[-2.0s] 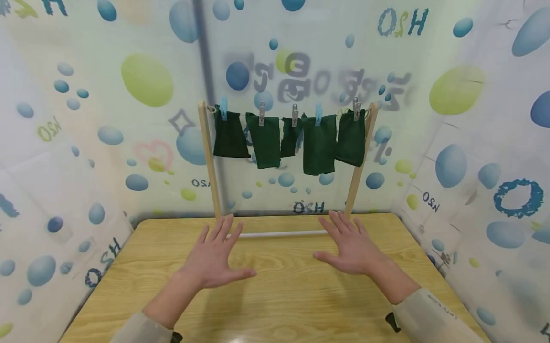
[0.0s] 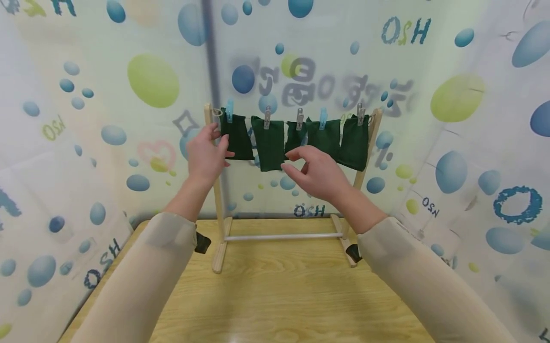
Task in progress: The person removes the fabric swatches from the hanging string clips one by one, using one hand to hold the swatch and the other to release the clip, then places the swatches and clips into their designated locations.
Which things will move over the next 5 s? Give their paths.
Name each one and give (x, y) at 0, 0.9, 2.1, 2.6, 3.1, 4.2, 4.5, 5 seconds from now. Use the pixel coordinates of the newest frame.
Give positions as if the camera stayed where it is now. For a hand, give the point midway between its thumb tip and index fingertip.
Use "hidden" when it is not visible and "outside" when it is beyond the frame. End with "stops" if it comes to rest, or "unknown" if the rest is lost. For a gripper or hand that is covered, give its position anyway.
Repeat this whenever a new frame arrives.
dark green fabric swatch: (238, 139) (238, 142) (235, 149) (231, 146) (229, 143) (219, 186) (210, 207) (199, 229)
light blue clothespin: (229, 111) (229, 111) (228, 113) (228, 111) (232, 114) (314, 168) (324, 188) (329, 211)
left hand: (219, 128) (219, 130) (219, 130) (214, 125) (214, 121) (208, 157) (203, 179) (192, 204)
right hand: (280, 163) (244, 123) (219, 102) (220, 110) (228, 106) (314, 168) (324, 189) (330, 211)

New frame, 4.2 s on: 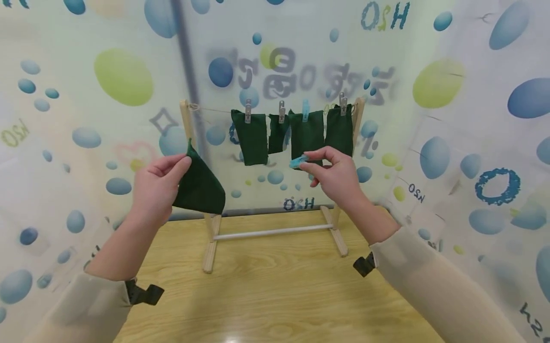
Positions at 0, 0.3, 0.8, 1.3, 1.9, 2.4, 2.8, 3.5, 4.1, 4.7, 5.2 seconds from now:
dark green fabric swatch: (199, 186) (192, 208) (183, 231) (179, 244) (169, 254) (161, 261) (157, 267) (157, 271) (157, 273) (157, 271) (156, 276)
light blue clothespin: (298, 162) (310, 181) (316, 204) (319, 215) (322, 226) (320, 233) (314, 240) (309, 242) stops
left hand: (187, 156) (184, 180) (175, 205) (168, 218) (160, 229) (152, 238) (150, 245) (148, 250) (142, 257) (156, 271) (163, 257)
right hand: (298, 161) (310, 182) (317, 204) (318, 214) (323, 224) (319, 233) (313, 239) (309, 242) stops

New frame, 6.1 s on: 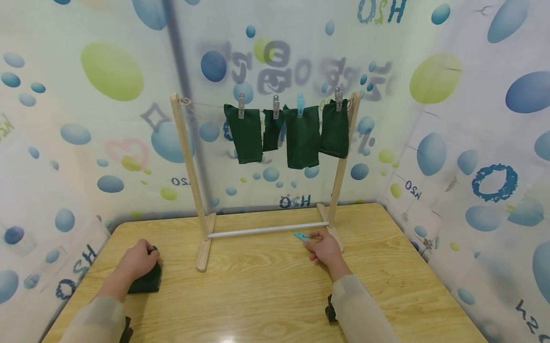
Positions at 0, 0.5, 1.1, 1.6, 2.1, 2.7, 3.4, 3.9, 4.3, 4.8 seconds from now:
dark green fabric swatch: (149, 278) (148, 277) (147, 279) (149, 273) (146, 266) (148, 263) (146, 267) (146, 267) (146, 267) (144, 262)
left hand: (147, 252) (142, 247) (147, 254) (152, 252) (123, 279) (126, 272) (122, 273) unknown

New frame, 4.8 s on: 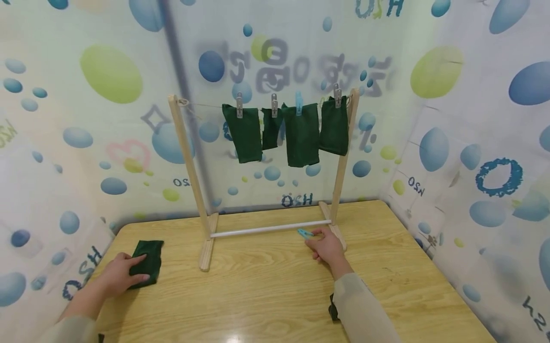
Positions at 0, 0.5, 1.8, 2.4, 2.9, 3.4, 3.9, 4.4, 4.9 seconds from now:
dark green fabric swatch: (147, 263) (147, 262) (146, 265) (144, 266) (139, 267) (133, 279) stops
left hand: (142, 268) (143, 267) (142, 273) (142, 273) (142, 272) (160, 257) (185, 234) (208, 196) (225, 154)
right hand: (304, 238) (305, 238) (305, 238) (305, 238) (309, 240) (310, 231) (301, 211) (285, 177) (260, 137)

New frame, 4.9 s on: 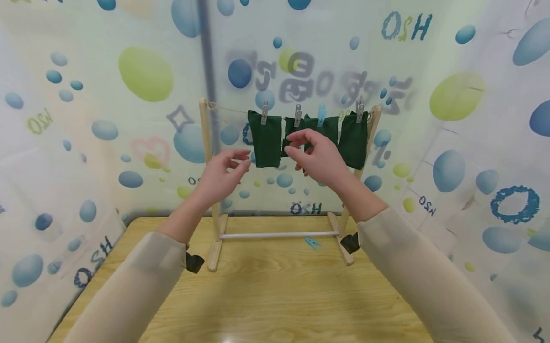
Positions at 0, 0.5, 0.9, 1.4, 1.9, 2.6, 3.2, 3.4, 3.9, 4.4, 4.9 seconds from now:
long dark green fabric swatch: (266, 139) (266, 139) (268, 144) (267, 145) (265, 146) (263, 147) (264, 147) (262, 145) (258, 152) (246, 172) (229, 196)
translucent gray clothespin: (264, 112) (264, 112) (264, 112) (263, 115) (263, 118) (263, 121) (263, 120) (267, 117) (280, 124) (300, 151) (309, 198)
left hand: (246, 158) (248, 130) (254, 126) (256, 121) (255, 124) (252, 126) (251, 128) (250, 128) (246, 130) (235, 145) (220, 170)
right hand: (282, 145) (262, 110) (252, 100) (254, 102) (257, 106) (258, 111) (263, 115) (267, 113) (281, 121) (299, 153) (310, 195)

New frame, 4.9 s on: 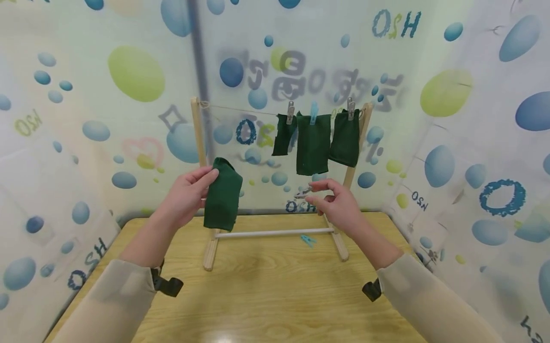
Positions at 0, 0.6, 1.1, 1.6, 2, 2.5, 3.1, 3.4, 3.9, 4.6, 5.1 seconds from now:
long dark green fabric swatch: (223, 195) (194, 226) (172, 246) (168, 257) (174, 260) (181, 263) stops
translucent gray clothespin: (303, 195) (309, 225) (312, 244) (311, 254) (309, 255) (307, 256) (308, 256) (307, 256) (308, 254) (307, 250) (305, 248)
left hand: (214, 169) (184, 199) (168, 221) (163, 234) (170, 235) (174, 241) (168, 244) (175, 257) (182, 263) stops
right hand: (304, 192) (310, 223) (312, 242) (313, 254) (310, 258) (309, 259) (309, 259) stops

